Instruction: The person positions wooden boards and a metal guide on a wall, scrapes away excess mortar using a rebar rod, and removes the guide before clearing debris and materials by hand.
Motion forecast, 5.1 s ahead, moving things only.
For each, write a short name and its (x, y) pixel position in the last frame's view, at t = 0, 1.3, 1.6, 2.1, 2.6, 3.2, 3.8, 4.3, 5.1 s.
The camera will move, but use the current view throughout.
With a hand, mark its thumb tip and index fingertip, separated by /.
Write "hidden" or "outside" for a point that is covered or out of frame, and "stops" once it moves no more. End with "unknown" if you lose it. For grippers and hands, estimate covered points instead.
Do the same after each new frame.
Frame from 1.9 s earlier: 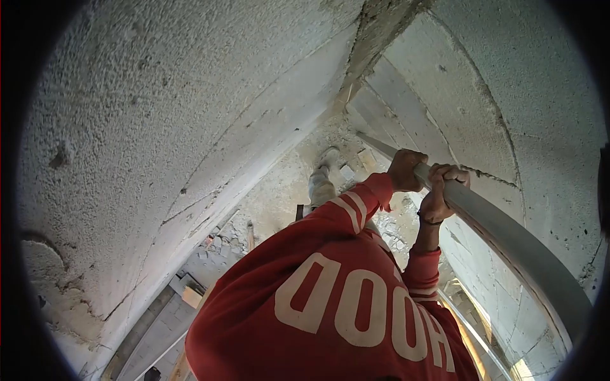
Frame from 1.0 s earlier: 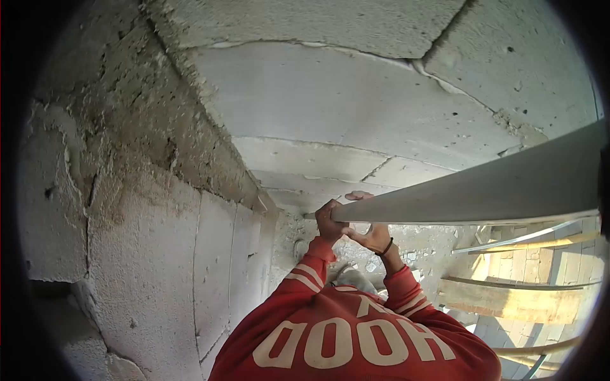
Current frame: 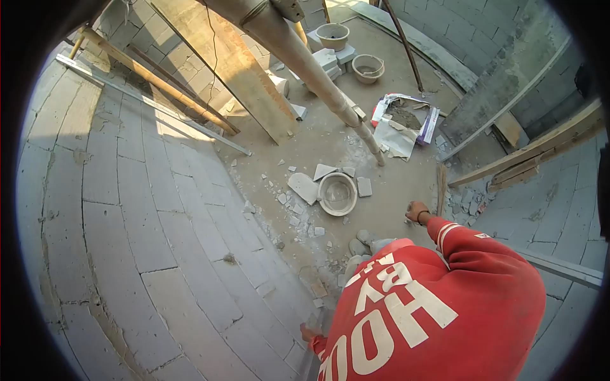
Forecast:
left hand: (311, 315)/(311, 320) (321, 105)/(303, 118) (331, 99)/(318, 116) (389, 40)/(378, 45) (396, 67)/(388, 76) (417, 4)/(413, 5) outside outside outside
right hand: (407, 214)/(409, 211) (462, 107)/(462, 107) (454, 96)/(454, 97) (453, 87)/(454, 90) (454, 69)/(454, 73) (449, 27)/(449, 28) (414, 5)/(416, 8) outside outside

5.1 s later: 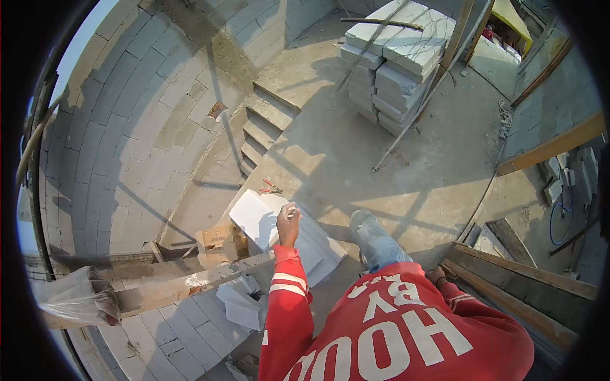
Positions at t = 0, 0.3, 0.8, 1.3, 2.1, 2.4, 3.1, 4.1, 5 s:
coil of dark tie wire: (374, 40) (374, 40) (389, 16) (383, 9) outside outside (421, 36) stops
pointed ribbed rebar rod: hidden hidden hidden hidden hidden hidden hidden (395, 24) outside
left hand: (297, 210)/(294, 204) (282, 176)/(280, 173) (240, 140)/(240, 141) outside outside outside (261, 48)/(260, 51) outside outside
right hand: (423, 274)/(424, 275) (383, 188)/(382, 189) (370, 24)/(377, 24) (359, 11)/(362, 12) outside outside (342, 6)/(345, 6) (395, 23)/(394, 27) outside/(401, 1)

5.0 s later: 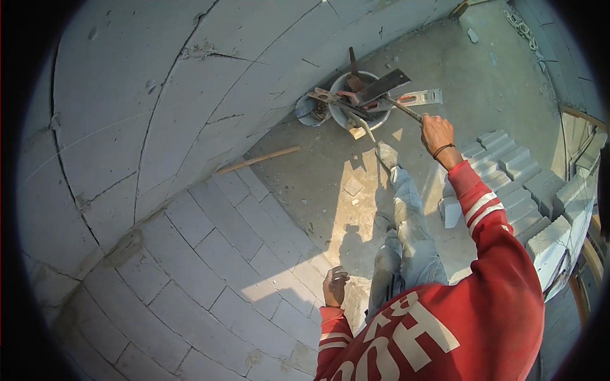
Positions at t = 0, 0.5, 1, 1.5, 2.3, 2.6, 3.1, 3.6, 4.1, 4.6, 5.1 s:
pointed ribbed rebar rod: (408, 111) (438, 156) (427, 335) outside (513, 339) (543, 325) (573, 308) hidden hidden hidden hidden
left hand: (343, 276)/(341, 267) (341, 267)/(337, 259) (417, 324)/(417, 314) outside (530, 333)/(527, 335) (559, 307)/(557, 309) (583, 295)/(582, 296) unknown
right hand: (424, 123)/(428, 124) (451, 178)/(457, 179) (412, 363)/(420, 359) (438, 354)/(445, 351) (486, 352)/(482, 354) (528, 340)/(525, 342) (558, 325)/(557, 326) unknown

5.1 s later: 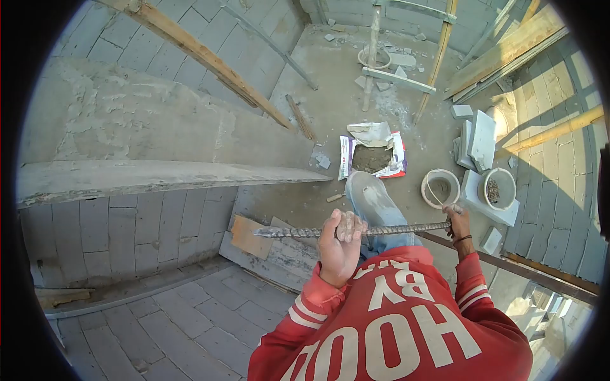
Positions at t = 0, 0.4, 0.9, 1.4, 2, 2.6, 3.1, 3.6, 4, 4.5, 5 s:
pointed ribbed rebar rod: (367, 231) (372, 126) (332, 36) (317, 13) outside outside (332, 1) (330, 10) (332, 4) (332, 2) (339, 5)
left hand: (336, 209)/(338, 237) (361, 77)/(355, 95) (293, 38)/(292, 41) (291, 27)/(289, 29) outside outside stops
right hand: (444, 207)/(444, 214) (428, 188)/(425, 191) (385, 34)/(387, 38) outside outside outside/(347, 1) (340, 0)/(342, 1) (336, 11)/(338, 12) (340, 3)/(341, 4) (338, 2)/(338, 3) (345, 4)/(346, 4)

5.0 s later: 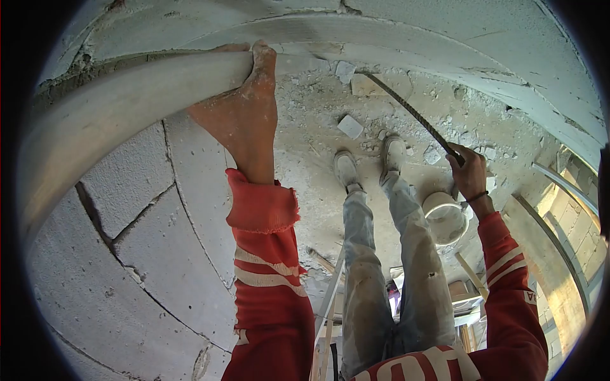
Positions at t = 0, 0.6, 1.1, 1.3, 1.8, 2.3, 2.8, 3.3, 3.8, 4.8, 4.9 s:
long aluminium straightedge guide: (195, 78) (201, 71) (271, 51) (295, 59) (308, 83) (307, 84) (311, 84) (314, 80) (321, 80) (323, 74) (322, 76)
pointed ribbed rebar rod: (416, 114) (384, 111) (373, 106) (370, 104) (388, 102) (385, 90) (386, 84) (388, 80) (391, 77) (390, 83) (386, 82)
left hand: (267, 46)/(251, 49) (265, 39)/(252, 41) (255, 48)/(253, 38) (267, 66)/(266, 53) (261, 101)/(262, 85) (260, 106)/(262, 88) (267, 111)/(270, 91) (277, 104)/(281, 82) (283, 89)/(287, 66) (302, 77)/(307, 52) (305, 85)/(310, 58)
right hand: (449, 157)/(450, 145) (418, 148)/(417, 135) (414, 145)/(411, 133) (416, 143)/(413, 132) (423, 131)/(418, 120) (422, 119)/(421, 110) (429, 110)/(427, 100) (428, 104)/(429, 96) (433, 98)/(437, 90) (427, 104)/(434, 100) (427, 104)/(433, 99)

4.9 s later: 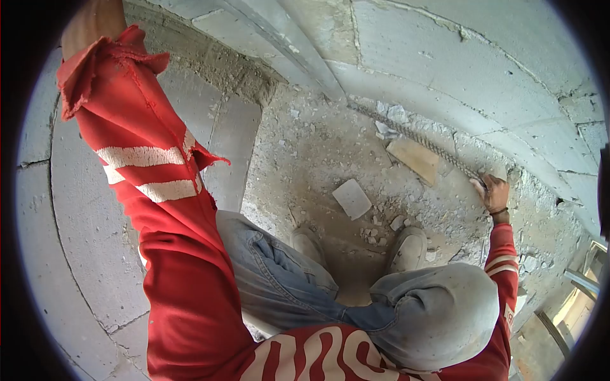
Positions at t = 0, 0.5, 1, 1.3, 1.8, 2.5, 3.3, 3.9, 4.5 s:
long aluminium straightedge guide: (286, 40) (283, 30) (292, 64) stops
pointed ribbed rebar rod: (421, 141) (421, 140) (443, 150) (443, 153) (449, 168) (436, 173) (415, 158) (410, 144) (411, 151)
flat tan tile piece: (415, 159) (415, 159) (415, 159) (421, 159) (403, 160) (338, 144) (338, 144) (351, 139) (353, 139)
small square white block piece: (352, 199) (352, 199) (352, 199) (352, 199) (352, 199) (350, 200) (350, 154) (363, 145) (367, 147)
right hand: (475, 183)/(484, 176) (472, 181)/(481, 175) (498, 193)/(512, 189) (503, 205)/(521, 204) (500, 244)/(514, 250) (486, 245)/(493, 253) (479, 220)/(489, 227) (483, 205)/(493, 209) (477, 218)/(486, 217)

